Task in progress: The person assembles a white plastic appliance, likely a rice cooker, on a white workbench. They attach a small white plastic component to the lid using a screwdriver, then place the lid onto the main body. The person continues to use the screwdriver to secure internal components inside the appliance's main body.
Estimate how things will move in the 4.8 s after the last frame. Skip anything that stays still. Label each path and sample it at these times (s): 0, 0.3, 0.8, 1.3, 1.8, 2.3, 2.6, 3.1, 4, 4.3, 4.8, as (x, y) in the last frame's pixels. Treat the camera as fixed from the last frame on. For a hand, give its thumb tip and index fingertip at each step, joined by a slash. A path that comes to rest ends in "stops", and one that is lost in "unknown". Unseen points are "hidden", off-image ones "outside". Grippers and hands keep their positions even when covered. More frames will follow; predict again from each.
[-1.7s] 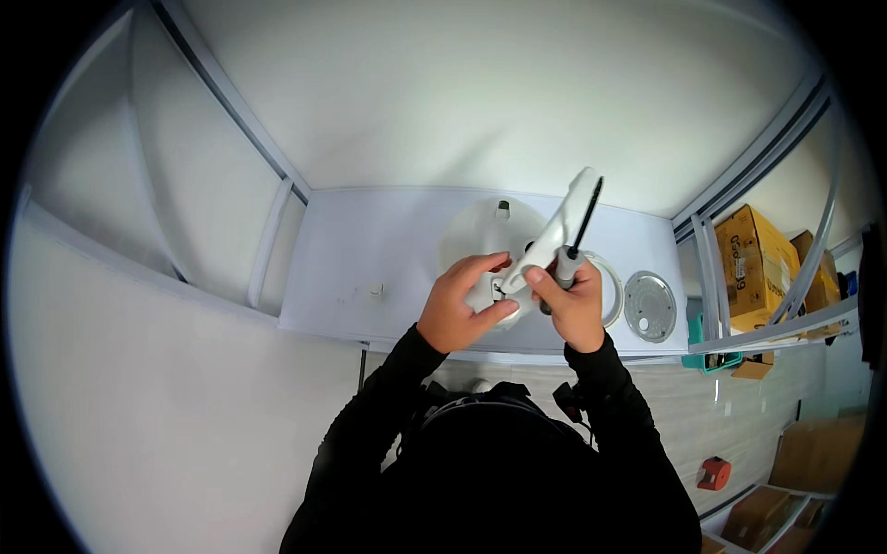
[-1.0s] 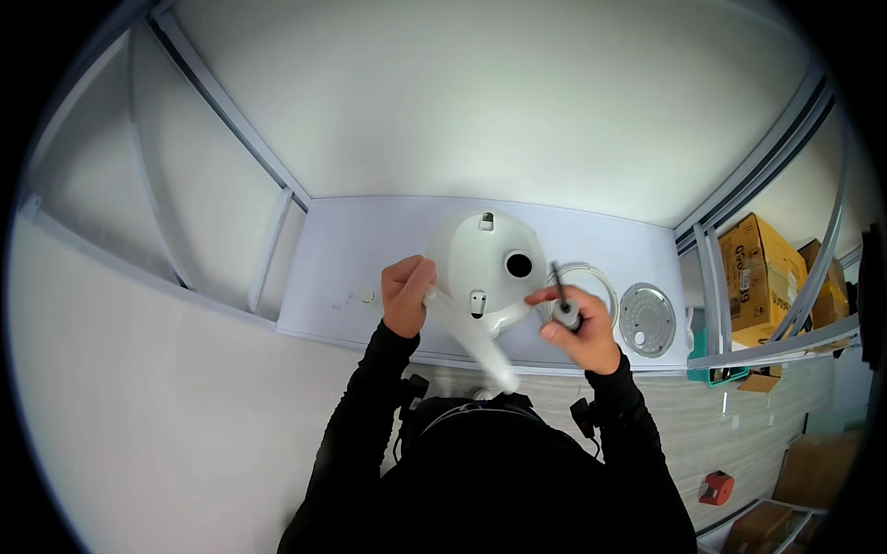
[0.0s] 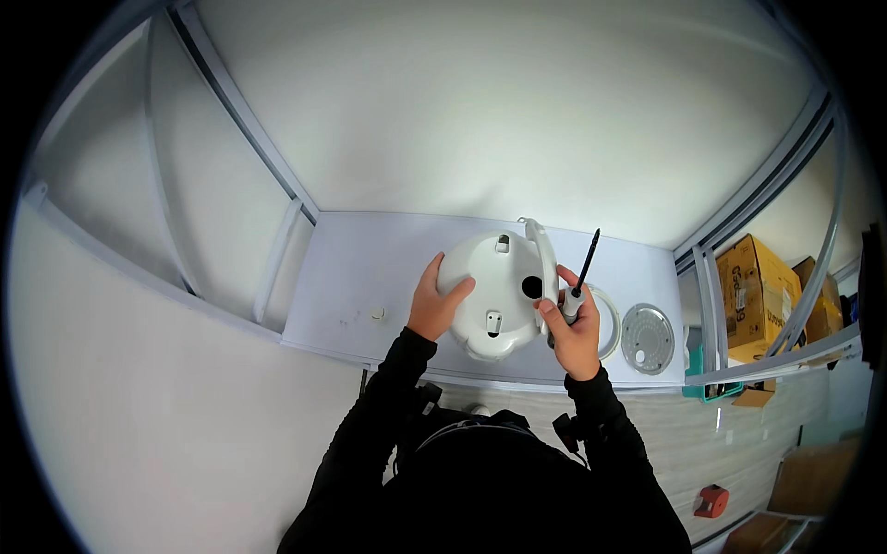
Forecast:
gray and white screwdriver: (578, 288) (574, 297) (537, 348) (527, 329) (512, 338) (530, 343) (538, 339) (555, 334) stops
white plastic lid handle: (545, 263) (538, 273) (509, 282) (513, 274) (516, 281) (531, 284) (535, 288) (543, 284) (554, 284) (543, 281) (544, 281)
white rice cooker lid: (493, 291) (494, 285) (495, 281) (499, 280) (506, 282) (516, 288) (520, 291) (525, 285) stops
left hand: (468, 281)/(441, 255) (473, 281)/(444, 247) (471, 283)/(441, 241) (472, 292)/(437, 241) (468, 295)/(450, 237) (468, 307)/(466, 242) (473, 304)/(478, 237) (475, 313)/(498, 270) (449, 282)/(516, 274) (456, 296)/(515, 281) (459, 303)/(516, 283)
right hand: (543, 303)/(555, 271) (538, 311)/(551, 274) (518, 349)/(526, 308) (506, 340)/(524, 295) (503, 352)/(528, 295) (515, 351)/(541, 305) (523, 342)/(542, 303) (530, 337)/(553, 306) (530, 345)/(553, 334) stops

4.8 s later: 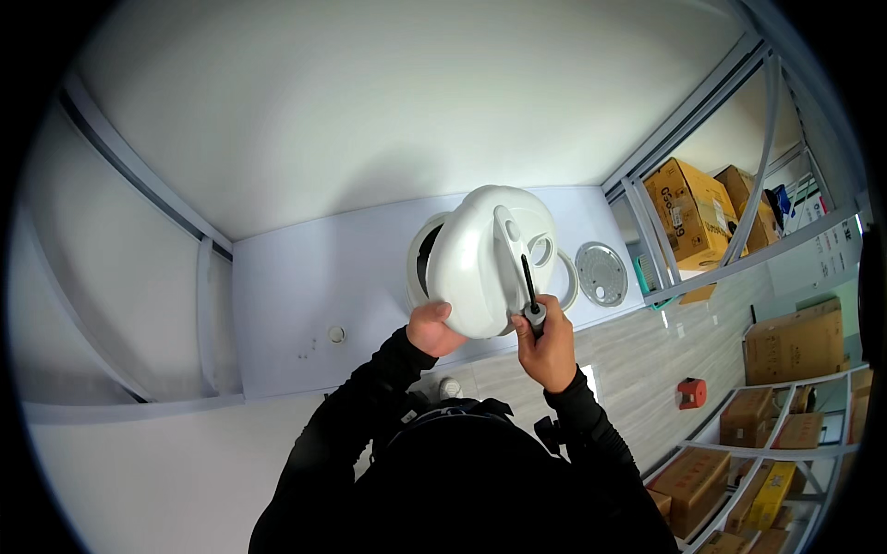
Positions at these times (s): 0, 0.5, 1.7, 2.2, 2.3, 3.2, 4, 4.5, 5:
gray and white screwdriver: (534, 306) (530, 303) (562, 316) (588, 272) (586, 266) (534, 239) (505, 307) (510, 287) (518, 317)
white plastic lid handle: (513, 253) (517, 248) (588, 251) hidden hidden hidden hidden hidden hidden
white rice cooker lid: (492, 259) (490, 257) (613, 248) (590, 224) (585, 220) (502, 171) (448, 165) stops
white rice cooker body: (423, 260) (423, 260) (423, 260) (450, 259) (450, 259) (437, 278) (447, 277) (449, 283) (455, 285)
left hand: (444, 305)/(486, 263) (451, 314)/(479, 267) (575, 351)/(580, 254) (472, 313)/(469, 295) (466, 317)/(463, 301) (474, 344)/(491, 328) (440, 326)/(431, 323) (457, 350)/(451, 337) (438, 337)/(432, 322)
right hand: (514, 318)/(530, 300) (525, 318)/(534, 266) (516, 330)/(587, 276) (549, 297)/(578, 250) (550, 292)/(576, 242) (512, 239)/(521, 226) (499, 323)/(500, 303) (506, 302)/(505, 284) (505, 333)/(503, 313)

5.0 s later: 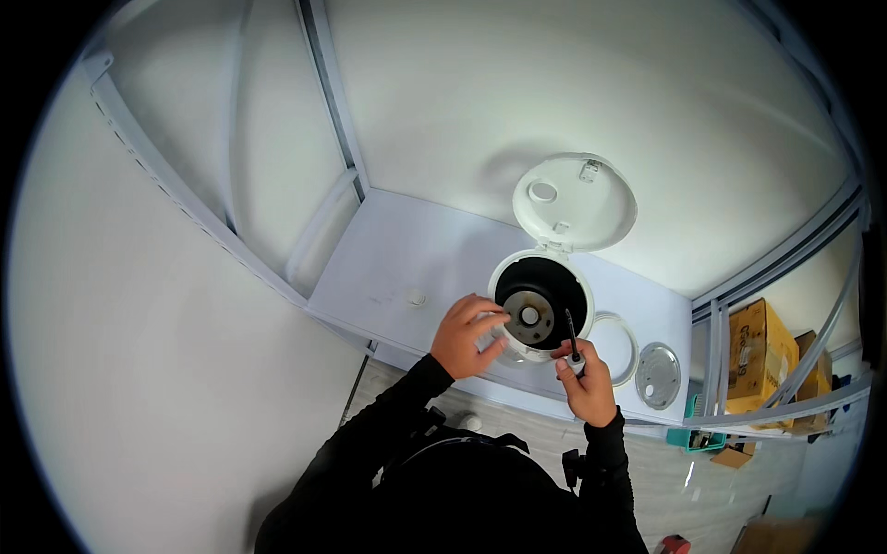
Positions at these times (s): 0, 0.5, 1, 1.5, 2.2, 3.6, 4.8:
gray and white screwdriver: (575, 355) (502, 351) (438, 358) (435, 353) (422, 346) (443, 333) (570, 317)
small metal screw: hidden hidden hidden (388, 305) (398, 292) (429, 268) (575, 251)
left hand: (503, 337)/(505, 320) (390, 316)/(389, 303) (383, 309)/(379, 294) (384, 306)/(382, 302) (386, 283)/(392, 279) (431, 291)/(445, 287) (558, 321)/(569, 286)
right hand: (558, 362)/(565, 346) (486, 362)/(494, 340) (431, 373)/(436, 351) (425, 370)/(434, 344) (417, 370)/(425, 335) (431, 365)/(454, 330) (550, 376)/(578, 351)

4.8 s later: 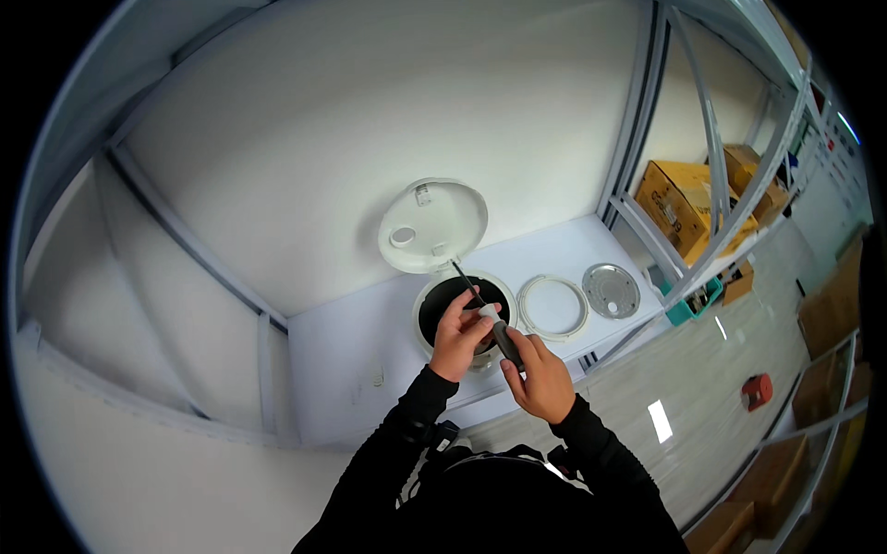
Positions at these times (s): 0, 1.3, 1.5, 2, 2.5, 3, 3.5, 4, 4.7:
gray and white screwdriver: (486, 310) (469, 286) (468, 284) (467, 286) (465, 285) (462, 285) (465, 286) stops
small metal screw: (453, 262) (443, 246) (441, 244) (443, 246) hidden hidden hidden hidden hidden
left hand: (485, 319)/(476, 288) (471, 301)/(480, 282) stops
right hand: (507, 363)/(512, 329) (488, 329)/(494, 306) (484, 326)/(492, 302) (492, 319)/(492, 308) (478, 326)/(494, 302) (475, 321)/(490, 302) (481, 321)/(491, 309) (499, 311)/(491, 310) (486, 314)/(492, 309)

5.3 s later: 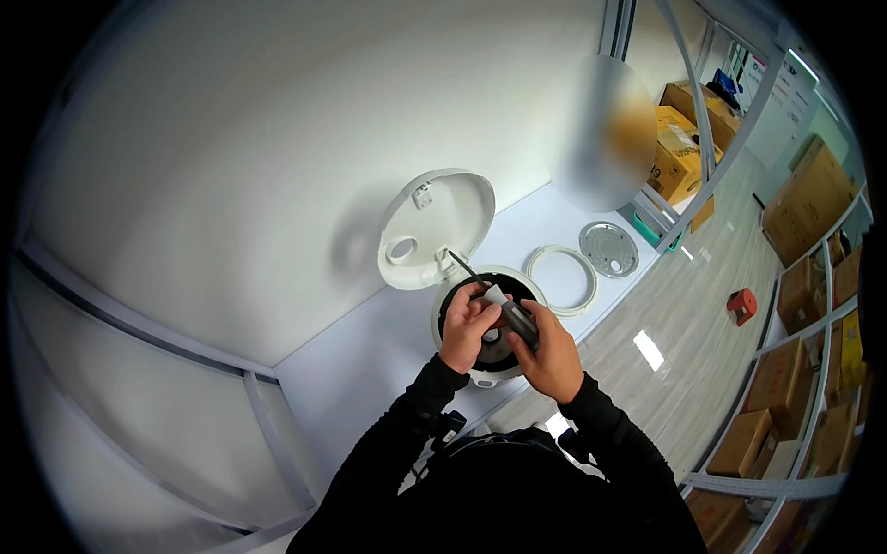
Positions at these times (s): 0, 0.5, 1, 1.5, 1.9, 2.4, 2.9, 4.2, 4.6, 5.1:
gray and white screwdriver: (492, 291) (508, 323) (473, 402) (422, 447) (429, 447) (438, 431) (545, 394) (523, 310) (488, 298) (482, 294)
small metal screw: hidden hidden hidden hidden hidden (366, 409) (470, 386) (472, 269) (446, 259) (442, 256)
left hand: (492, 306)/(490, 285) (507, 346)/(500, 313) (436, 433)/(430, 427) (392, 446)/(380, 442) (388, 433)/(382, 434) (350, 416)/(356, 408) (460, 390)/(463, 382) (521, 321)/(519, 297) (489, 308)/(491, 289) (484, 306)/(487, 286)
right hand: (512, 337)/(525, 304) (519, 368)/(524, 331) (500, 431)/(491, 401) (452, 468)/(441, 442) (451, 469)/(444, 442) (462, 456)/(456, 426) (567, 417)/(560, 387) (552, 347)/(547, 314) (514, 337)/(507, 303) (506, 334)/(500, 301)

